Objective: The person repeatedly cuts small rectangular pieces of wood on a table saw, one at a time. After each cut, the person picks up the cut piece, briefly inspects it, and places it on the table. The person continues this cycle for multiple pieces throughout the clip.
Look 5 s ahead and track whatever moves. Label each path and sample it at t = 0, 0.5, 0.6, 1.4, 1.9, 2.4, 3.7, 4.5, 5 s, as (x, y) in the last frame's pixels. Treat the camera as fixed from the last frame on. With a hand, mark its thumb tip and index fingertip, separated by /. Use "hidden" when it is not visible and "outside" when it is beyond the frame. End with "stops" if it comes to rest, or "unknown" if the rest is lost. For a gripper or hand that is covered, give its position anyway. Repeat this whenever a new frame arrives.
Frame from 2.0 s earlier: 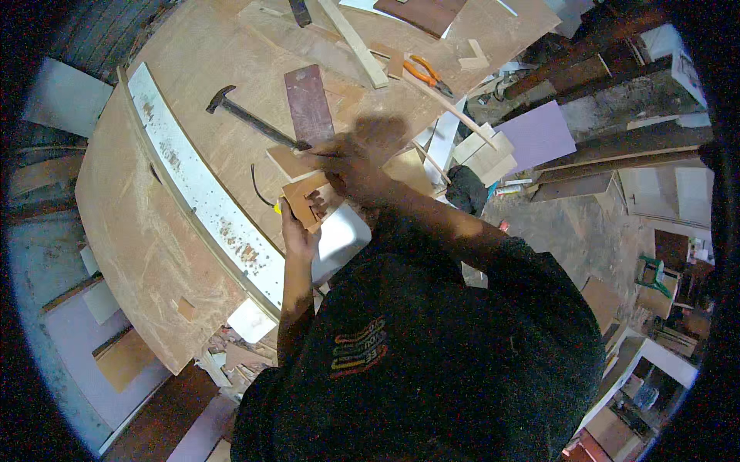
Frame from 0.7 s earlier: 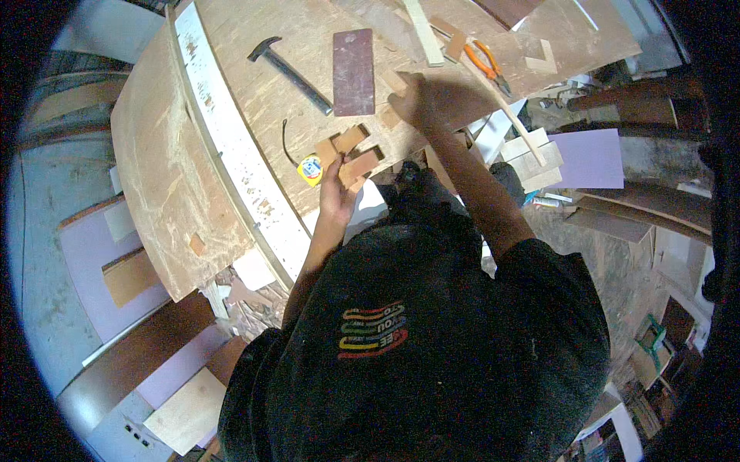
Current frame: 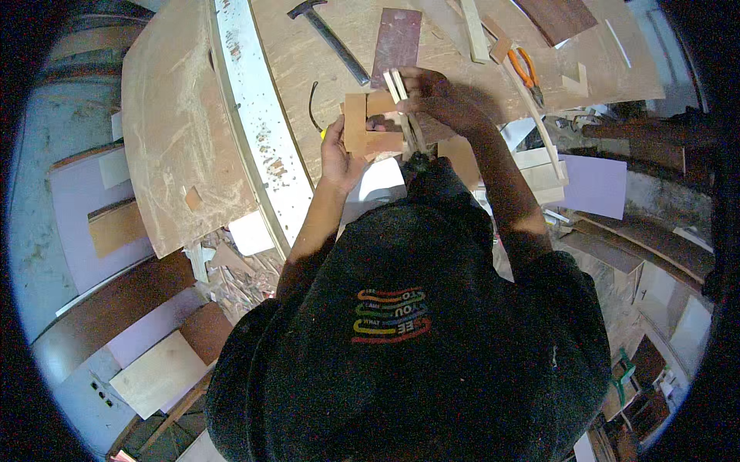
stack of L-shaped plywood pieces: (361, 125) (366, 100) (369, 102) (354, 148) (368, 145) (391, 135) (358, 127) (357, 127) (377, 110)
pair of L-shaped plywood pieces: (404, 110) (427, 130) (430, 131) (394, 124) (413, 128) (412, 111) hidden hidden hidden
L-shaped plywood piece: (498, 42) (498, 42) (498, 42) (498, 42) (498, 42) (498, 42) (503, 37) (410, 35) (432, 74)
left hand: (337, 117)/(365, 114) (344, 101)/(360, 88) (345, 101)/(361, 89) (341, 167)/(351, 145) (368, 144)/(370, 141) (364, 122)/(387, 128) (356, 141)/(358, 145) (354, 138)/(356, 139) (384, 124)/(376, 111)
right hand: (396, 107)/(389, 83) (408, 111)/(406, 110) (406, 113)/(405, 108) (399, 141)/(400, 126) (403, 135)/(412, 123) (388, 126)/(399, 120) (490, 55)/(499, 22) (418, 55)/(411, 38) (434, 102)/(432, 95)

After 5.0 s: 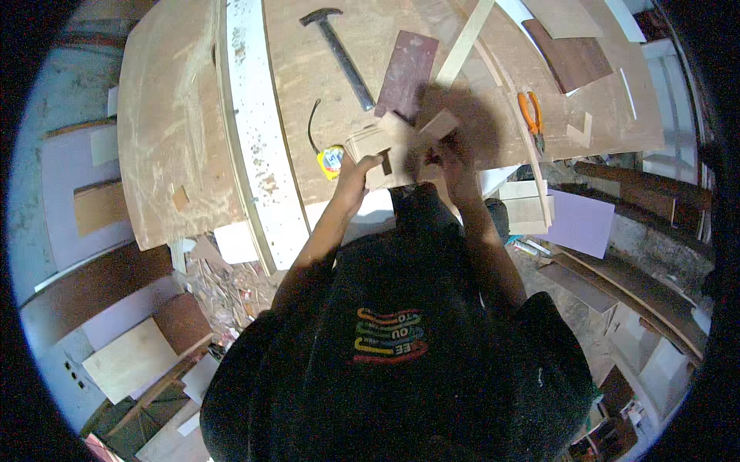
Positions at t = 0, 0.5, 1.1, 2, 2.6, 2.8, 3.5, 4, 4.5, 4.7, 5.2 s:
stack of L-shaped plywood pieces: (372, 144) (418, 133) (380, 153) stops
L-shaped plywood piece: (435, 127) (381, 155) (208, 224) (230, 180) (232, 121) (226, 112) (219, 101) (218, 97) (221, 90) (222, 88) (221, 83)
left hand: (378, 159)/(371, 142) (382, 146)/(358, 137) (249, 223)/(238, 207) (253, 190)/(251, 184) (244, 125)/(242, 121) (238, 111)/(235, 106) (233, 99)/(229, 94) (230, 94)/(227, 89) (231, 88)/(227, 83) stops
right hand: (431, 144)/(430, 136) (433, 143)/(434, 130) (294, 196)/(294, 181) (262, 228)/(265, 207) (268, 222)/(279, 198) (262, 227)/(267, 202) (251, 233)/(254, 204) stops

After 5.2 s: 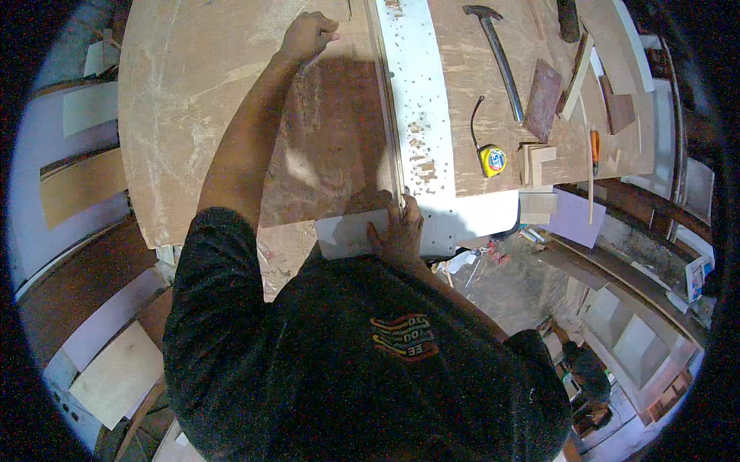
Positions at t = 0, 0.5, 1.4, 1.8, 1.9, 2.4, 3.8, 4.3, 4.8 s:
L-shaped plywood piece: (358, 30) (358, 31) (360, 54) (367, 132) (368, 145) (381, 167) (356, 54) (355, 38) (355, 30)
left hand: (340, 36)/(335, 26) (338, 31)/(334, 23) (342, 63)/(337, 54) (346, 134)/(350, 121) (344, 142)/(347, 127) (361, 176)/(367, 163) (340, 67)/(339, 61) (338, 51)/(336, 43) (337, 42)/(335, 35)
right hand: (371, 226)/(388, 193) (371, 226)/(388, 196) (375, 221)/(387, 191) (376, 214)/(399, 188) (374, 217)/(399, 189) (367, 201)/(367, 193) (373, 219)/(382, 198) (373, 226)/(380, 202) (373, 227)/(379, 199)

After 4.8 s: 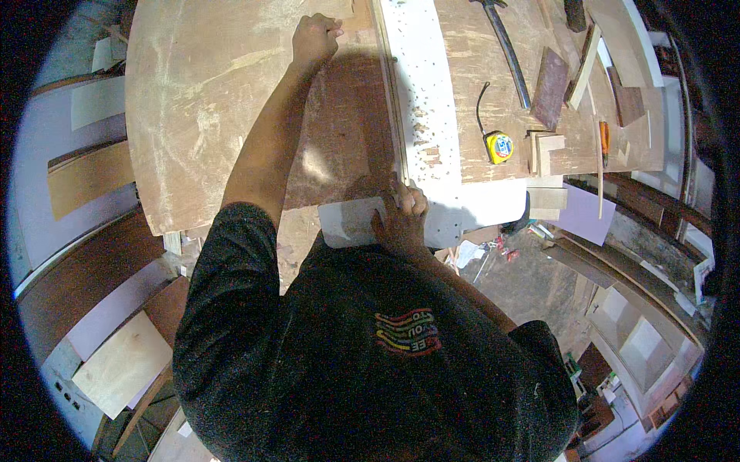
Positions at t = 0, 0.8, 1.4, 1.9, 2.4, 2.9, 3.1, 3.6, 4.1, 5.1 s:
L-shaped plywood piece: (358, 18) (357, 10) (359, 15) (366, 72) (385, 174) (402, 205) (412, 204) (481, 187) (547, 166) (619, 153)
thin wooden offcut stick: hidden hidden hidden hidden hidden hidden hidden (451, 186) (453, 151) (450, 186)
left hand: (341, 30)/(339, 24) (338, 19)/(336, 14) (336, 24)/(336, 18) (344, 78)/(341, 72) (341, 188)/(344, 179) (384, 201)/(384, 207) (399, 202)/(396, 212) (452, 182)/(448, 193) (440, 159)/(428, 169) (454, 180)/(453, 178)

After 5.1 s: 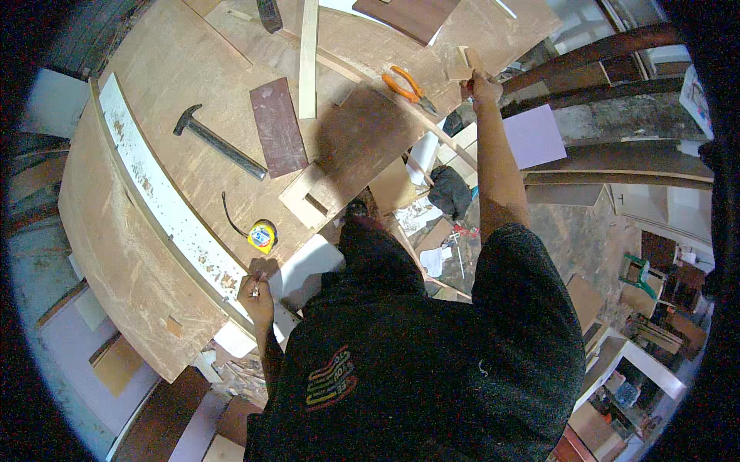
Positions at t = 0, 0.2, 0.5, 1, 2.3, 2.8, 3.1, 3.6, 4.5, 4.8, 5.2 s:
L-shaped plywood piece: (473, 65) (472, 64) (474, 68) (467, 73) (455, 64) (460, 68) (451, 65) stops
L-shaped plywood piece: hidden hidden hidden hidden hidden (304, 188) (304, 188) (312, 186) (205, 290) (204, 276) (196, 284)
thin wooden offcut stick: (257, 289) (258, 287) (259, 287) (263, 288) (270, 290) (260, 303) (223, 326) (181, 297) stops
left hand: (260, 280)/(261, 278) (264, 277)/(265, 275) (265, 275)/(266, 271) (269, 277)/(270, 273) (276, 280)/(277, 277) (264, 293)/(265, 299) (221, 328)/(215, 334) (249, 300)/(240, 294) (208, 299)/(206, 295) (201, 284)/(198, 275) (187, 284)/(188, 278)
right hand: (472, 70)/(475, 72) (478, 65)/(479, 65) (485, 69)/(490, 62) (475, 81)/(478, 70) (469, 75)/(458, 60) (467, 72)/(457, 56) (378, 139)/(359, 113) (344, 169)/(312, 158) (214, 295)/(196, 286) (251, 312)/(238, 295) (248, 313)/(233, 302)

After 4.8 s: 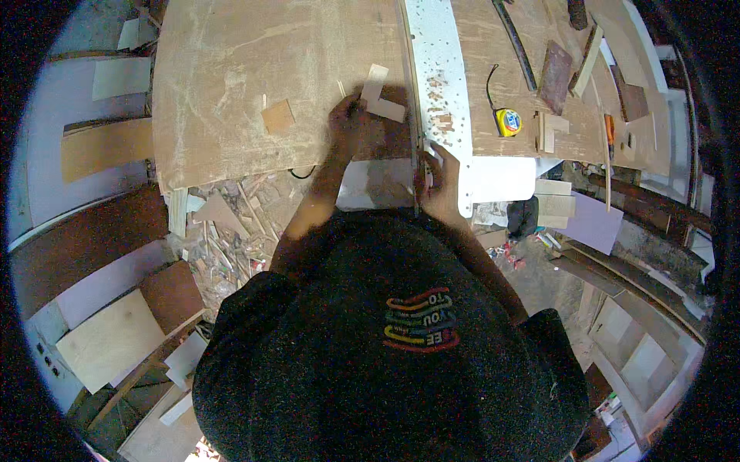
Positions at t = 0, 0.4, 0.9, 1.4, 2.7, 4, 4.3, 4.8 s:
L-shaped plywood piece: (377, 99) (376, 96) (386, 129) (399, 130) (376, 136) (381, 14) (380, 10) (378, 6)
thin wooden offcut stick: (341, 89) (341, 89) (341, 89) (341, 89) (341, 89) (323, 9) (322, 9) hidden
left hand: (364, 104)/(362, 94) (367, 87)/(366, 85) (387, 110)/(388, 107) (368, 120)/(372, 105) (376, 147)/(375, 139) (362, 27)/(361, 22) (360, 21)/(360, 15) (359, 15)/(358, 9)
right hand: (420, 171)/(435, 144) (421, 169)/(430, 145) (399, 158)/(410, 137) (403, 150)/(395, 152) (420, 171)/(427, 160) (389, 178)/(415, 149) (387, 182)/(411, 150) unknown

